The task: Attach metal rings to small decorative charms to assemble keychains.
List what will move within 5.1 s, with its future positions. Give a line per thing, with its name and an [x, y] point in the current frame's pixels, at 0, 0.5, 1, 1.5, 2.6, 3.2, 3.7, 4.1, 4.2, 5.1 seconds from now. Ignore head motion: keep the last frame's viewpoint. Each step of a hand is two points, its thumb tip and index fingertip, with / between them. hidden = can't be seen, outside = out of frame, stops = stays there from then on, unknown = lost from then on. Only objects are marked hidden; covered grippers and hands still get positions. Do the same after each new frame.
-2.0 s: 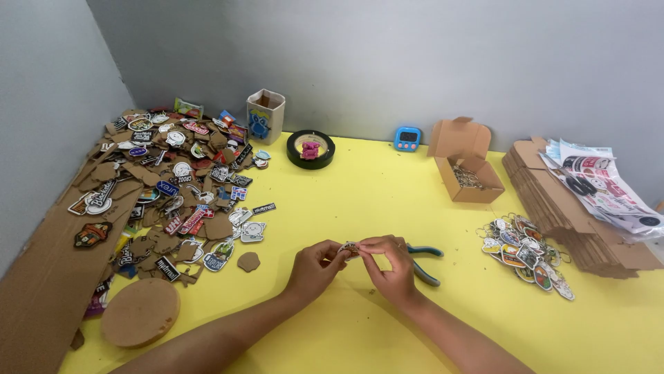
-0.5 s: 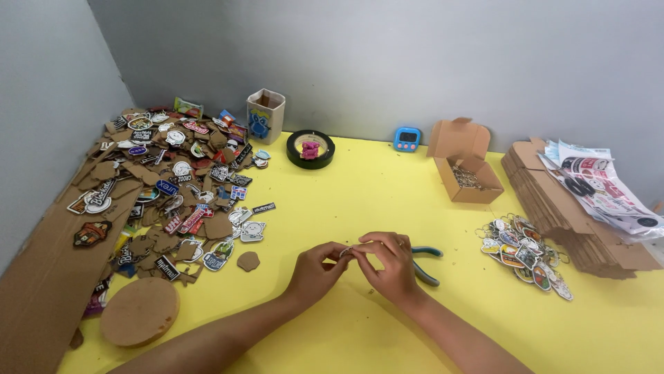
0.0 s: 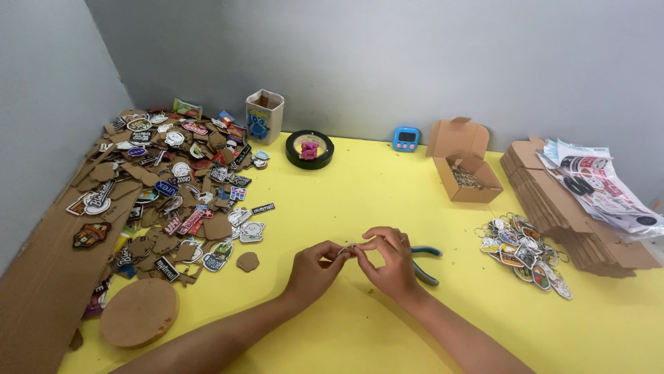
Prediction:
small round printed charm: [349, 250] [347, 252] [350, 250] [348, 247] [342, 260] [337, 264] stops
thin red-headed pin: [359, 244] [361, 245] [364, 250] [367, 257] [398, 296] stops
left hand: [347, 255]/[347, 258] [349, 256]/[349, 261] [349, 253]/[348, 258] [343, 252]/[342, 257] [338, 263]/[339, 267] [334, 267]/[335, 270] stops
right hand: [359, 247]/[361, 249] [352, 251]/[353, 252] [351, 249]/[354, 239] [379, 259]/[378, 262] [465, 181]/[457, 182] [462, 177]/[459, 181] [473, 168]/[470, 169] [459, 180]/[456, 176] [454, 184]/[451, 179] [466, 166]/[462, 169]

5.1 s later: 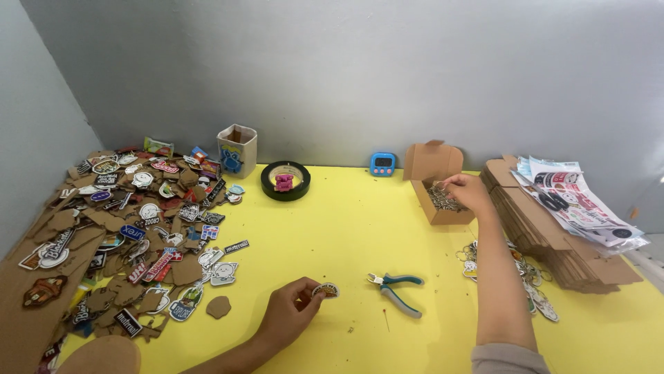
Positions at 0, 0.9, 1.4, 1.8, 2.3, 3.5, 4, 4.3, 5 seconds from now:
right hand: [445, 183]/[441, 186] [435, 196]/[435, 196] [439, 184]/[441, 188] [445, 185]/[445, 189] [452, 195]/[446, 196] [444, 190]/[439, 199] [449, 188]/[449, 192] [449, 187]/[451, 194] [448, 188]/[451, 197]

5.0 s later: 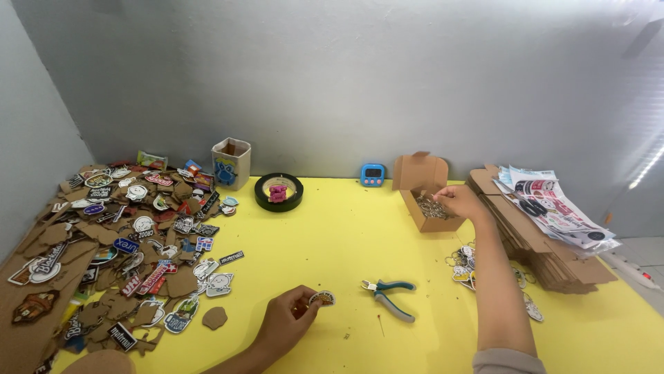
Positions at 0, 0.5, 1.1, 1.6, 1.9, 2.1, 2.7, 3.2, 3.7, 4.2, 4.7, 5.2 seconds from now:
small round printed charm: [322, 299] [323, 298] [329, 314] stops
metal key ring with chain: [430, 198] [418, 242] [423, 254] [374, 314] [362, 326] [358, 326] [358, 335] [359, 333] [355, 328] [356, 328] [354, 332] [355, 334]
left hand: [320, 303]/[320, 308] [319, 303]/[320, 306] [323, 315]/[325, 313] [322, 324]/[321, 301] [344, 339]/[342, 322] [352, 349]/[345, 334] [349, 341]/[355, 334] [350, 340]/[355, 339] [345, 330]/[344, 326] [344, 329]/[341, 325] [345, 336]/[342, 324] [347, 338]/[343, 326]
right hand: [432, 196]/[436, 204] [417, 238]/[415, 246] [421, 253]/[418, 252] [378, 308]/[378, 307] [367, 317]/[368, 315] [365, 316]/[366, 317] [362, 324]/[362, 322] [362, 325]/[362, 323] [364, 322]/[364, 323] [365, 322]/[366, 323] [364, 326]/[364, 326] [364, 328]/[361, 326]

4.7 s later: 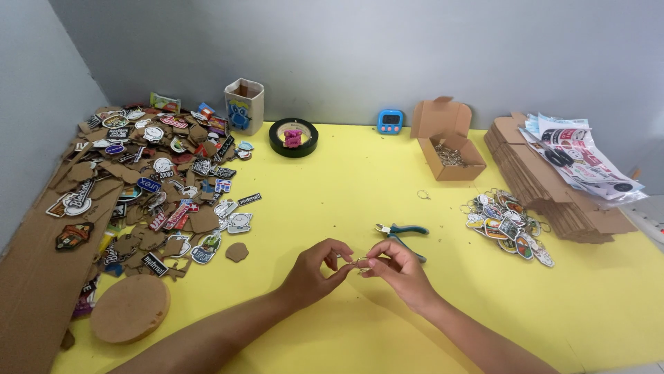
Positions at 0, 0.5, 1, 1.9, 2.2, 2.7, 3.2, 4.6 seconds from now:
metal key ring with chain: [359, 265] [361, 267] [356, 275] [356, 281] [356, 284] [353, 282] [353, 278] [356, 284]
left hand: [351, 267]/[348, 257] [353, 270]/[349, 258] [357, 278]/[349, 267] [359, 279]/[358, 281] [359, 277]/[357, 284] [357, 274]/[356, 281] [353, 270]/[356, 269] [358, 280]/[356, 286]
right hand: [369, 260]/[370, 260] [370, 261]/[367, 260] [361, 276]/[360, 275] [360, 276]/[362, 276] [358, 276]/[363, 276] [362, 272]/[365, 273] [389, 247]/[385, 234] [364, 276]/[363, 277]

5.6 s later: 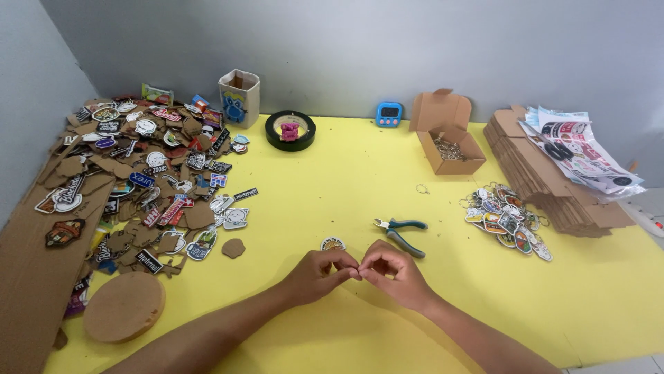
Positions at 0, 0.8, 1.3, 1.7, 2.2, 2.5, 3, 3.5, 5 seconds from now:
teal-handled pliers: [398, 232] [398, 232] [398, 230] [391, 230] [370, 267] [370, 267] [371, 268] [371, 268] [377, 276]
metal key ring with chain: [359, 273] [351, 270] [348, 269] [347, 266] [346, 262] [345, 265] [348, 264] [347, 268] [350, 278]
left hand: [356, 270]/[359, 277] [350, 269]/[346, 272] [347, 269]/[341, 272] [344, 265]/[334, 273] [341, 260]/[334, 267] [341, 260]/[335, 267] [342, 259]/[351, 265] [342, 262]/[345, 279] [347, 276]/[335, 289]
right hand: [361, 270]/[363, 272] [379, 256]/[377, 232] [392, 246]/[398, 223] [391, 242]/[388, 227] [363, 283]/[370, 258] [364, 278]/[371, 261] [366, 277]/[371, 259] [368, 276]/[372, 261] [379, 270]/[385, 265]

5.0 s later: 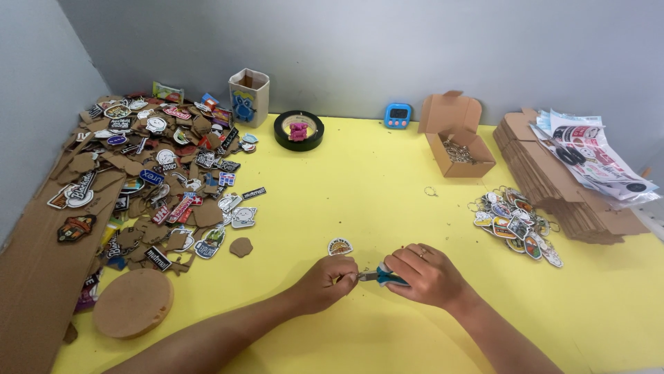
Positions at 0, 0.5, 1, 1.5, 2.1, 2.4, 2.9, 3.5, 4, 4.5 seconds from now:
teal-handled pliers: [384, 275] [392, 246] [408, 227] stops
metal key ring with chain: [356, 277] [354, 276] [359, 275] [363, 283] [365, 274] [366, 268] [364, 267] [364, 264] [367, 265] [372, 261]
left hand: [353, 275]/[340, 287] [353, 268]/[352, 285] [357, 268]/[364, 285] [362, 278]/[363, 291] [362, 269]/[354, 264] [364, 266]/[356, 255] [363, 267]/[358, 258] [360, 264]/[362, 262] [361, 262]/[357, 262] [344, 250]/[342, 239]
right hand: [385, 270]/[392, 265] [386, 256]/[392, 232] [399, 238]/[408, 216] [366, 278]/[369, 273] [368, 266]/[364, 269] [368, 264]/[366, 263] [366, 267]/[368, 262] [361, 269]/[362, 262] [366, 265]/[366, 263] [374, 256]/[374, 259]

